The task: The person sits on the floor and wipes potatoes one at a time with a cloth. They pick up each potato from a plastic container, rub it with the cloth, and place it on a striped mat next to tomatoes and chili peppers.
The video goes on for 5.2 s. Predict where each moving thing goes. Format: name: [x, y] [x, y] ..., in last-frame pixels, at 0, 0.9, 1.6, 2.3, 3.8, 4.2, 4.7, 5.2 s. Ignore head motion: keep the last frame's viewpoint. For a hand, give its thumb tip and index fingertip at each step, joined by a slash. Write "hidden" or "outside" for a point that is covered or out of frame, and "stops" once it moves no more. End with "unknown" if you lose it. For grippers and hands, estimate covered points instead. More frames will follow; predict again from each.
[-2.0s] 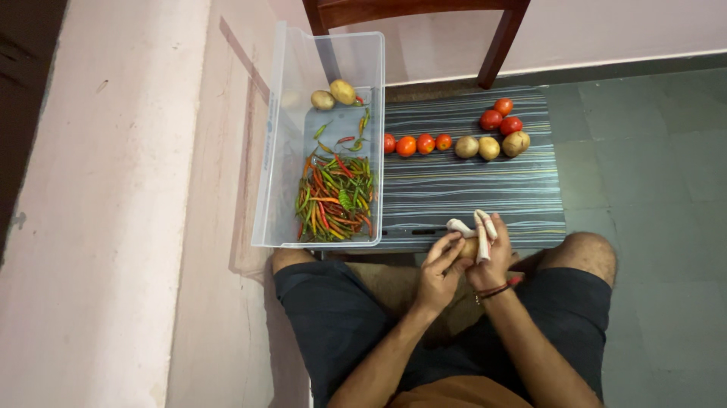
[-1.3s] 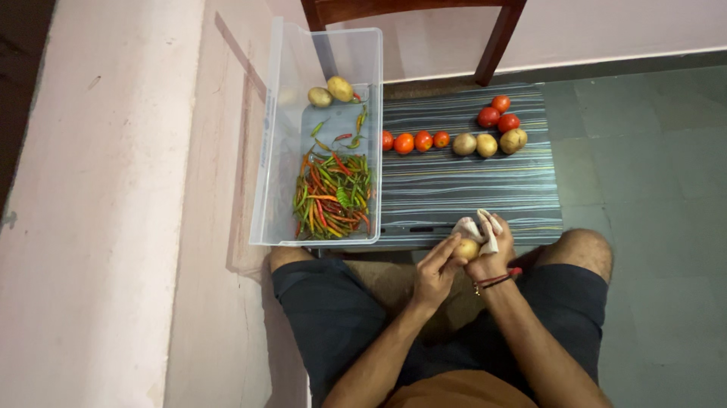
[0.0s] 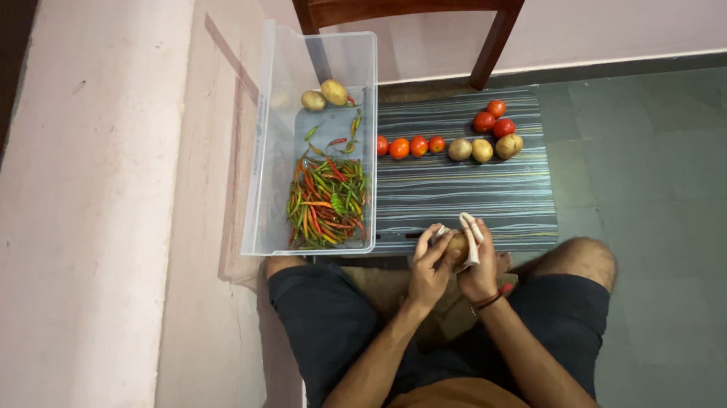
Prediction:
oval tan potato: [457, 244] [460, 249] [457, 250] [457, 247] [459, 248] [447, 248] [441, 251] [457, 250]
white cloth with red stripes: [468, 235] [471, 237] [468, 232] [470, 237] [462, 233] [461, 230] [451, 238] [468, 235]
left hand: [458, 251]/[451, 231] [467, 253]/[461, 232] [464, 255]/[437, 226] [454, 256]/[449, 237] [456, 262]/[448, 242] [443, 252]/[428, 231] [445, 255]/[445, 243] [458, 260]/[449, 238]
right hand: [484, 226]/[464, 220] [481, 223]/[467, 223] [488, 213]/[473, 215] [484, 225]/[466, 219] [482, 218]/[468, 218] [481, 215]/[461, 212] [463, 223]/[446, 223] [481, 220]/[471, 219]

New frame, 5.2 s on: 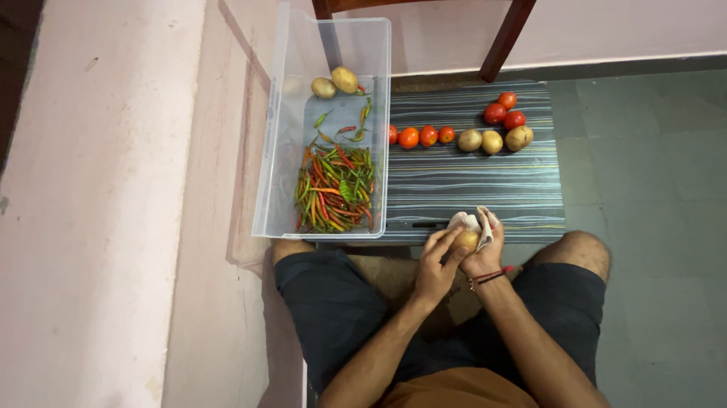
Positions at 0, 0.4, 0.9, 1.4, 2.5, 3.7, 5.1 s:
left hand: [467, 249]/[459, 227] [467, 251]/[450, 223] [454, 241]/[438, 220] [471, 254]/[463, 234] [464, 255]/[455, 219] [447, 238]/[445, 222] [471, 257]/[458, 231]
right hand: [491, 212]/[480, 211] [495, 216]/[478, 204] [484, 215]/[465, 203] [480, 218]/[464, 215] [475, 222]/[458, 216] [475, 215]/[463, 208] [491, 213]/[480, 211]

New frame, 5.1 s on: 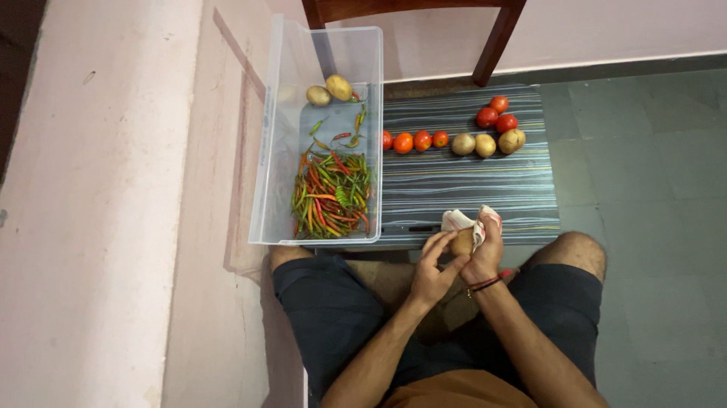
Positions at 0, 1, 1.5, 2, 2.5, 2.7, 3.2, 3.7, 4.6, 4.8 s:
oval tan potato: [461, 243] [443, 259] [456, 256] [460, 254] [464, 251] [466, 248] [463, 246] [454, 252] [468, 247] [447, 240]
white cloth with red stripes: [473, 224] [449, 236] [467, 235] [450, 235] [477, 232] [479, 230] [478, 227] [459, 231] [476, 227] [461, 227]
left hand: [467, 259]/[454, 234] [438, 240]/[438, 223] [457, 251]/[455, 229] [451, 250]/[436, 221] [467, 263]/[457, 228] [471, 260]/[465, 234] [469, 260]/[453, 233] [464, 253]/[458, 234] [470, 260]/[461, 234] [448, 246]/[445, 225]
right hand: [486, 215]/[476, 213] [451, 227]/[441, 225] [474, 221]/[469, 223] [451, 230]/[441, 226] [481, 221]/[473, 221] [483, 217]/[476, 218] [498, 210]/[480, 214] [466, 223]/[456, 223] [488, 221]/[476, 220] [469, 220]/[457, 218]

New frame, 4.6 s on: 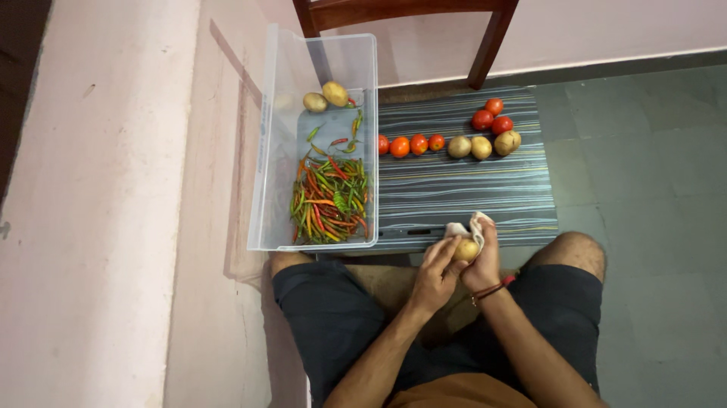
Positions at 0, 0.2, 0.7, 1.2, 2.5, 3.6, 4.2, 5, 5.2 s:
oval tan potato: [466, 249] [445, 242] [452, 255] [462, 250] [460, 248] [463, 247] [449, 247] [455, 240] [452, 235]
white cloth with red stripes: [474, 229] [458, 229] [466, 230] [477, 229] [471, 230] [474, 231] [461, 231] [467, 225] [467, 221]
left hand: [468, 262]/[459, 236] [446, 249]/[443, 227] [457, 252]/[448, 235] [466, 259]/[455, 233] [463, 261]/[451, 236] [464, 261]/[453, 236] [451, 250]/[445, 231] [457, 250]/[451, 227] [455, 246]/[446, 223]
right hand: [485, 222]/[474, 221] [466, 222]/[455, 221] [467, 222]/[463, 225] [489, 216]/[480, 218] [482, 218]/[473, 220] [484, 222]/[480, 220] [467, 221]/[457, 221] [476, 212]/[469, 211] [481, 208]/[472, 205]

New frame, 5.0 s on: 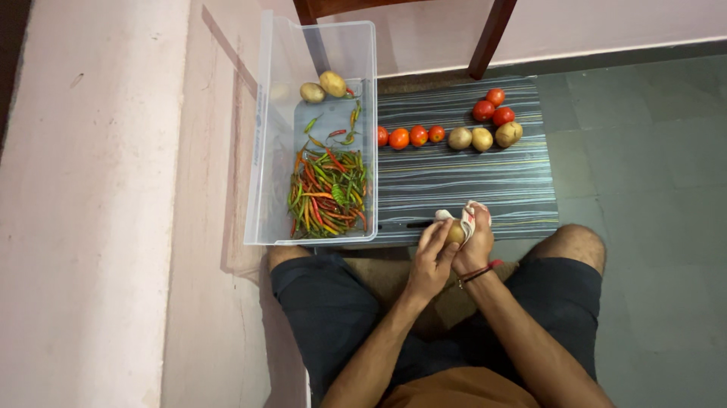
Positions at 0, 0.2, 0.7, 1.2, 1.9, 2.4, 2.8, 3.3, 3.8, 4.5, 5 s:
oval tan potato: [454, 233] [450, 228] [436, 226] [456, 224] [442, 223] [457, 229] [460, 230] [464, 231] [473, 230] [396, 155] [392, 153]
white cloth with red stripes: [467, 219] [466, 215] [454, 207] [471, 209] [450, 222] [466, 214] [453, 202] [471, 218] [478, 221] [482, 246] [480, 247]
left hand: [457, 244]/[450, 221] [455, 240]/[446, 216] [442, 227]/[440, 198] [446, 225]/[456, 203] [434, 211]/[426, 203] [458, 233]/[447, 202] [450, 223]/[435, 181] [472, 241]/[452, 206] [474, 240]/[461, 209] [406, 167]/[406, 159] [385, 166]/[394, 156]
right hand: [476, 205]/[468, 204] [481, 201]/[472, 198] [464, 195]/[452, 194] [483, 191]/[475, 193] [457, 202]/[443, 200] [477, 199]/[461, 204] [456, 206]/[437, 202] [478, 202]/[470, 204] [491, 203]/[480, 202] [507, 222]/[500, 216] [506, 221]/[494, 217]

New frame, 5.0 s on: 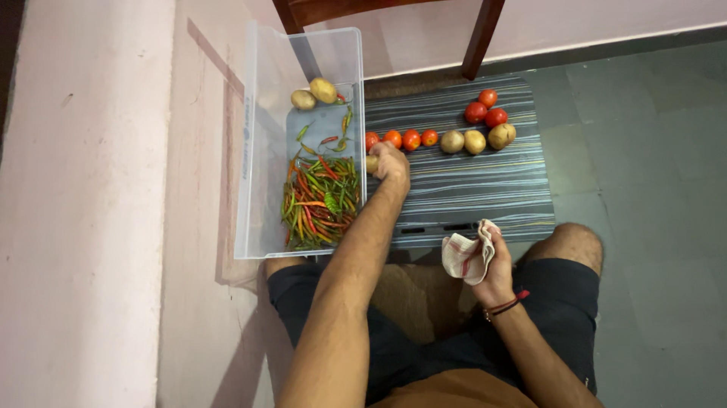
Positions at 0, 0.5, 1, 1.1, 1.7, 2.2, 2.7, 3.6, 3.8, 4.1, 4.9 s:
oval tan potato: [374, 164] [373, 159] [372, 160] [372, 161] [368, 162] [352, 170] stops
white cloth with red stripes: [468, 254] [465, 253] [464, 255] [464, 255] [464, 256] [455, 241] [437, 242] [436, 267] [442, 262] [442, 249] [458, 203]
large yellow potato: [323, 91] [323, 91] [323, 91] [323, 91] [323, 91] [323, 91] [323, 91] [297, 112] [304, 108] [338, 103] [444, 212]
left hand: [373, 173]/[383, 162] [396, 164]/[395, 153] [392, 174]/[392, 158] [392, 174]/[391, 158] [393, 163]/[386, 156] [360, 73]/[367, 66] [303, 119]/[288, 94] [315, 131]/[293, 100] [323, 119]/[293, 94] [363, 107]/[341, 89] [456, 231]/[437, 192]
right hand: [492, 227]/[480, 223] [488, 230]/[478, 226] [485, 230]/[474, 225] [485, 231]/[472, 226] [486, 231]/[476, 227] [484, 222]/[464, 212] [462, 233]/[439, 209] [463, 246]/[435, 242] [470, 240]/[440, 231] [472, 229]/[441, 227] [481, 199]/[445, 188]

